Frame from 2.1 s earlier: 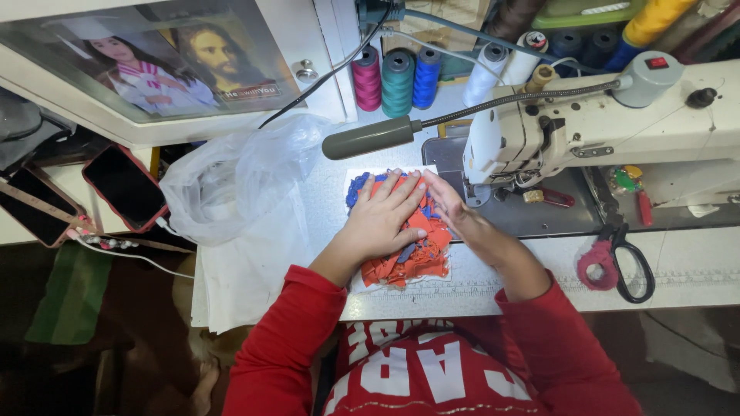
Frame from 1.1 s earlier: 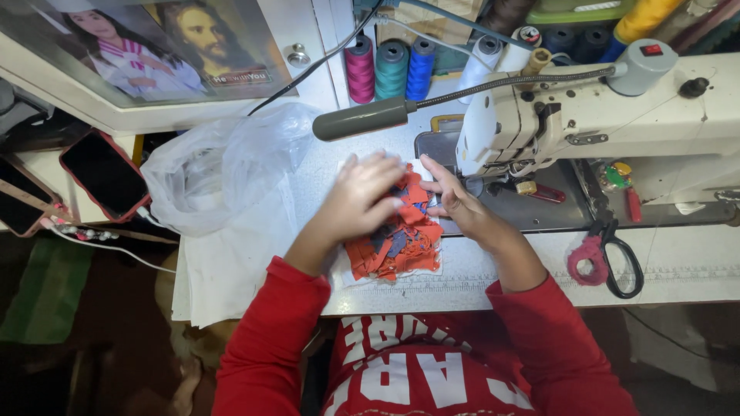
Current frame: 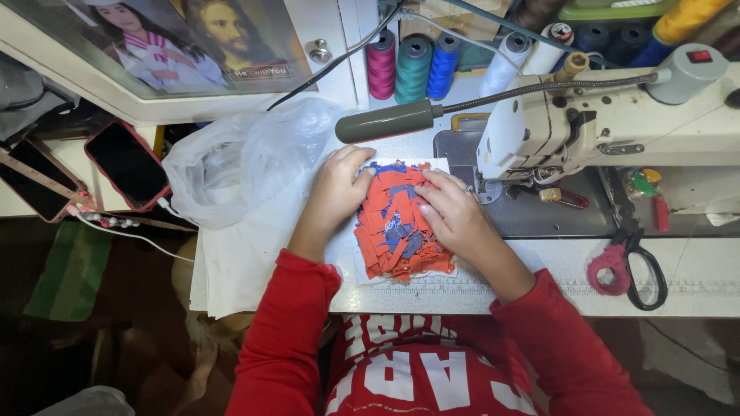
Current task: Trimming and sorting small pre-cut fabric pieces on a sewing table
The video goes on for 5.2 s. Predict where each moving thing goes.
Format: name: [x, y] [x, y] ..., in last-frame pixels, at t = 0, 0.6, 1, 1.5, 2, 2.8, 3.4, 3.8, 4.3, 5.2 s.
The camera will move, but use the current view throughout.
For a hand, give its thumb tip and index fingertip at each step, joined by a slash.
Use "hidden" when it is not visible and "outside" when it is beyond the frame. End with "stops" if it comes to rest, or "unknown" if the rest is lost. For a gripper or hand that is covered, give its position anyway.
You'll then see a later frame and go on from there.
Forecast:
left hand: [371, 170]/[376, 152] [375, 183]/[383, 159] [378, 176]/[381, 155] [394, 211]/[390, 200] [395, 197]/[387, 193] [396, 187]/[395, 168] [413, 213]/[407, 174] [413, 211]/[409, 165] [396, 177]/[394, 146] [347, 160]/[362, 144]
right hand: [423, 204]/[415, 189] [404, 187]/[400, 171] [413, 183]/[408, 174] [410, 205]/[415, 197] [418, 182]/[416, 176] [425, 179]/[417, 168] [422, 196]/[420, 195] [423, 226]/[427, 225] [462, 163]/[431, 133] [431, 182]/[430, 145]

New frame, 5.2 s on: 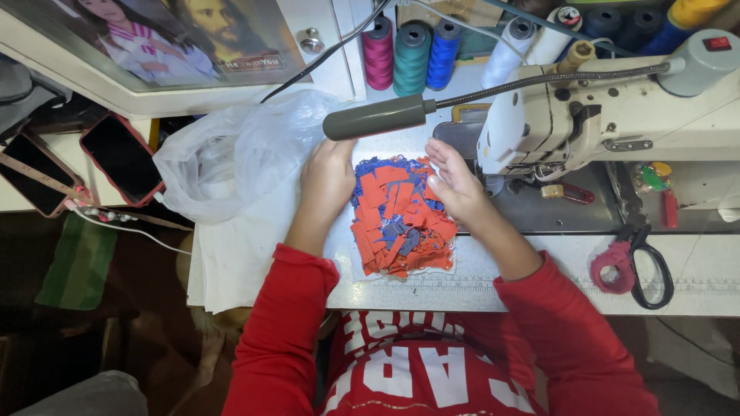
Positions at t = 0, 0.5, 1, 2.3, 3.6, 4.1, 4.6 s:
left hand: [344, 156]/[359, 139] [337, 164]/[336, 161] [406, 187]/[413, 173] [413, 191]/[416, 170] [418, 206]/[418, 172] [407, 203]/[407, 184] [415, 210]/[414, 192]
right hand: [430, 179]/[430, 140] [427, 169]/[426, 126] [438, 178]/[426, 150] [427, 176]/[416, 153] [446, 157]/[439, 133] [438, 198]/[422, 164] [448, 198]/[425, 168]

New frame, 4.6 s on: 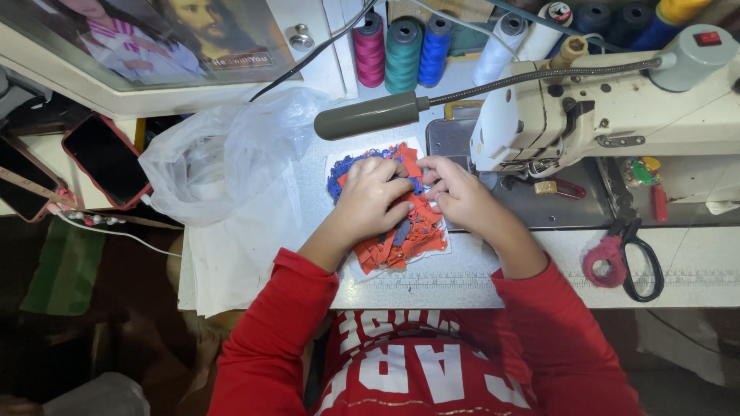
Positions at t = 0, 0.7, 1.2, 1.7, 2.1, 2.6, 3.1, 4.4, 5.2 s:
left hand: [410, 208]/[409, 190] [409, 212]/[404, 195] [414, 209]/[416, 195] [401, 200]/[408, 188] [396, 191]/[404, 179] [403, 198]/[407, 189] [407, 188]/[408, 187] [361, 169]/[366, 155] [356, 169]/[355, 153]
right hand: [443, 195]/[420, 165] [430, 202]/[433, 203] [430, 199]/[429, 201] [429, 192]/[429, 195] [427, 183]/[419, 182] [438, 189]/[429, 190] [422, 198]/[416, 189] [411, 173]/[399, 150] [418, 211]/[409, 190]

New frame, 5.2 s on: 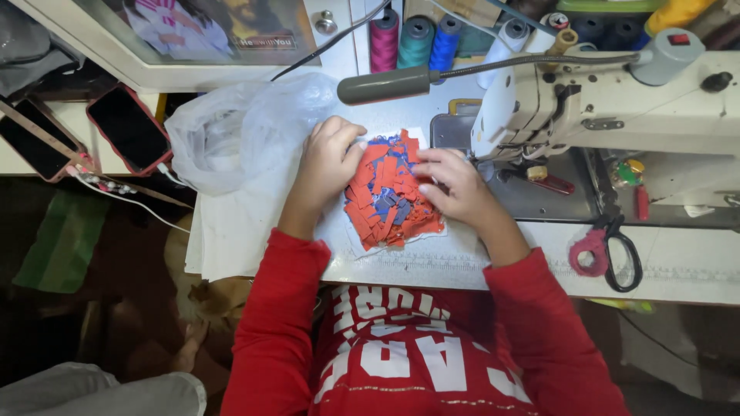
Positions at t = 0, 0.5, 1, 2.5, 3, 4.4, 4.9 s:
left hand: [363, 147]/[364, 133] [408, 229]/[403, 227] [409, 225]/[403, 221] [396, 236]/[397, 218] [420, 221]/[420, 217] [415, 223]/[409, 210] [419, 222]/[425, 220]
right hand: [419, 190]/[411, 171] [427, 228]/[435, 220] [423, 214]/[432, 212] [450, 222]/[450, 213] [438, 216]/[439, 215] [443, 208]/[440, 195] [442, 201]/[440, 196]

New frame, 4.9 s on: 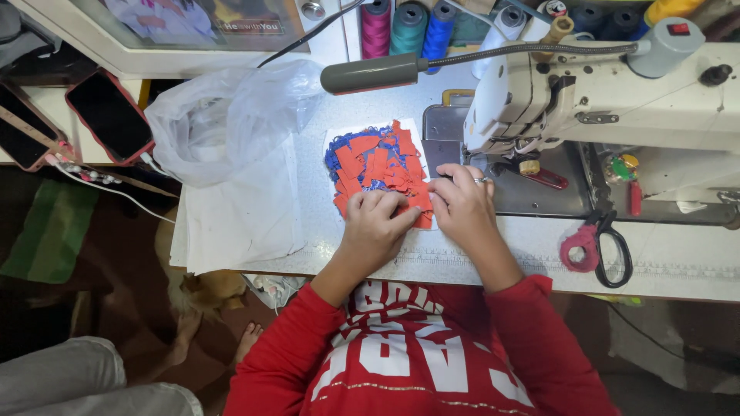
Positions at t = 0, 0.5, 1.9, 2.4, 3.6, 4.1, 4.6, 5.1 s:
left hand: [409, 217]/[415, 214] [410, 218]/[414, 216] [411, 217]/[422, 211] [417, 222]/[427, 213] [373, 225]/[375, 209] [382, 224]/[377, 213] [396, 210]/[405, 191] [407, 204]/[397, 199]
right hand: [433, 195]/[432, 190] [432, 194]/[428, 190] [431, 192]/[431, 189] [441, 185]/[440, 182] [418, 199]/[412, 200] [408, 203]/[408, 201] [411, 198]/[410, 198] [412, 193]/[413, 193]

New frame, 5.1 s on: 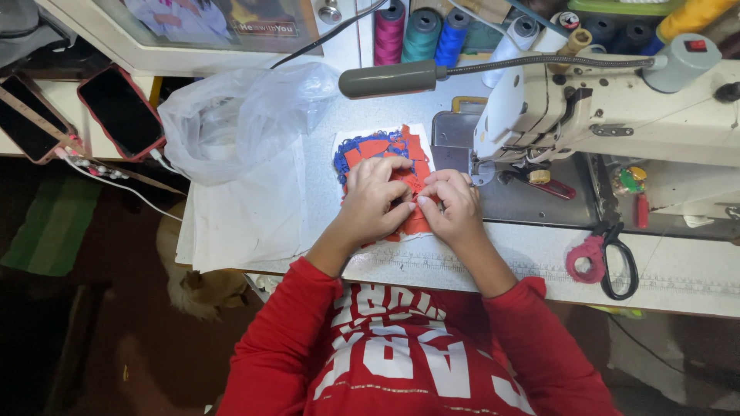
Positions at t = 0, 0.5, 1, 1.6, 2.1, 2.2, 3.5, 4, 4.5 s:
left hand: [415, 208]/[406, 202] [407, 202]/[393, 200] [398, 194]/[403, 192] [375, 234]/[376, 217] [383, 241]/[380, 225] [383, 240]/[380, 224] [386, 235]/[379, 234] [397, 228]/[381, 224] [370, 238]/[355, 222]
right hand: [420, 198]/[422, 198] [423, 195]/[424, 192] [424, 196]/[420, 182] [406, 220]/[406, 209] [394, 234]/[399, 230] [399, 231]/[403, 227] [411, 227]/[419, 222] [415, 227]/[418, 220] [397, 230]/[403, 224]

